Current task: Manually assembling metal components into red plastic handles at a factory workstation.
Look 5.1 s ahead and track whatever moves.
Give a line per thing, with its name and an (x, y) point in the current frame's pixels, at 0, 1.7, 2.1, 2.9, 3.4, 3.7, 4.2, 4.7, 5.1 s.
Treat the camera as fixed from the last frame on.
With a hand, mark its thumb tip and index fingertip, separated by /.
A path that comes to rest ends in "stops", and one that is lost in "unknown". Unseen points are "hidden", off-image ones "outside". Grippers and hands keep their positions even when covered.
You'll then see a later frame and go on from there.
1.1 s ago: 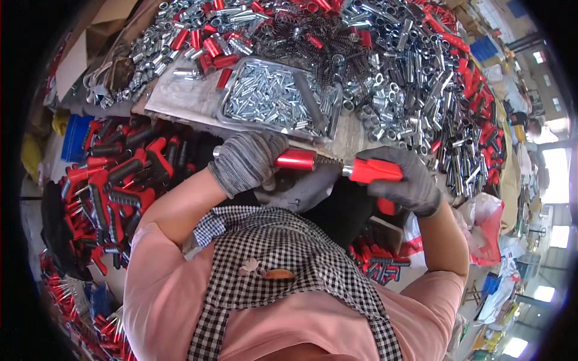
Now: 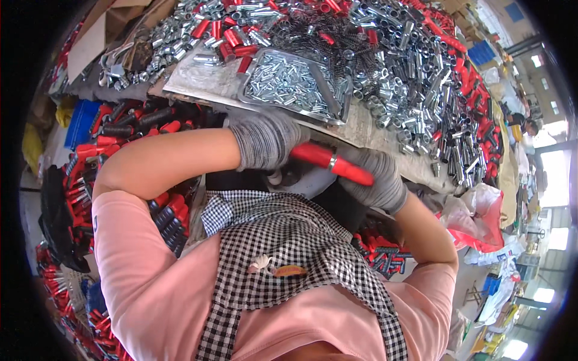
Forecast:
red pistol-grip handle: (356, 173) (343, 181) (348, 178) (237, 156) (224, 162) (224, 169) (224, 177) (222, 180) (226, 192)
metal barrel with red sleeve: (291, 149) (283, 151) (288, 175) (233, 89) (258, 117) (259, 122) (258, 134) (255, 136) (263, 140)
small metal nozzle: hidden hidden hidden hidden hidden hidden hidden (336, 27) (278, 106)
left hand: (282, 167)/(291, 144) (277, 170)/(286, 140) (284, 198)/(288, 184) (223, 75)/(246, 81) (263, 124)/(272, 122) (266, 128)/(272, 126) (271, 143)/(276, 140) (262, 151)/(273, 149) (272, 147)/(282, 135)
right hand: (348, 179)/(338, 157) (335, 194)/(331, 174) (338, 190)/(324, 177) (285, 145)/(272, 127) (345, 46)/(336, 43) (327, 53)/(326, 50) (317, 54)/(322, 48) (330, 33)/(335, 30) (272, 121)/(272, 105)

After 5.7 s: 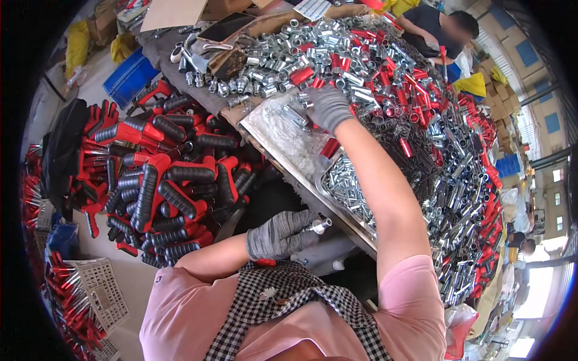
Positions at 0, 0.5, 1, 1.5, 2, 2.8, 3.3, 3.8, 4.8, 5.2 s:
red pistol-grip handle: (265, 262) (265, 261) (278, 271) hidden hidden (288, 276) (334, 281) (367, 282) hidden hidden
metal barrel with red sleeve: (309, 230) (317, 231) (333, 254) (333, 256) (332, 258) (322, 264) (339, 266) (332, 246) hidden hidden
small metal nozzle: (326, 223) (339, 226) (359, 253) (360, 255) (360, 259) (339, 262) (348, 265) (301, 215) hidden hidden
metal collar nut: (305, 99) (350, 105) (353, 254) (352, 255) (354, 261) (333, 262) (342, 266) (309, 223) hidden hidden
left hand: (313, 240)/(317, 233) (320, 246)/(330, 231) (336, 272)/(343, 256) (336, 274)/(342, 255) (335, 275)/(342, 255) (319, 282)/(326, 266) (341, 270)/(348, 251) (340, 246)/(348, 247) (330, 249)/(330, 254) (303, 258)/(298, 256)
right hand: (306, 110)/(311, 94) (351, 107)/(346, 96) (346, 268)/(345, 245) (366, 266)/(372, 237) (350, 271)/(355, 245) (325, 288)/(330, 238) (320, 267)/(326, 254) (379, 286)/(358, 276) (321, 245)/(317, 241) (311, 241)/(304, 235)

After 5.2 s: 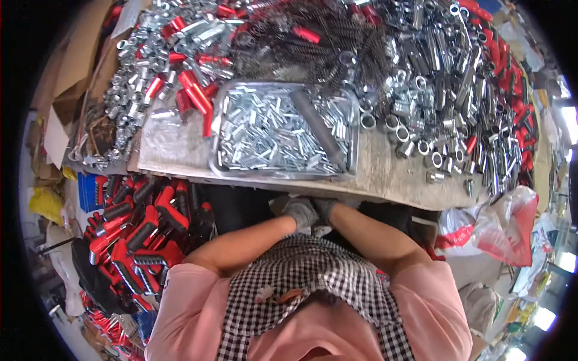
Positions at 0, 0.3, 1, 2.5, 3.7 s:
left hand: (314, 209)/(310, 208) (323, 227)/(321, 220) (368, 266)/(383, 270) (344, 251)/(344, 237) (204, 67)/(194, 59)
right hand: (303, 194)/(295, 191) (303, 205)/(304, 193) (390, 273)/(365, 266) (385, 250)/(389, 244) (382, 194)/(384, 189)

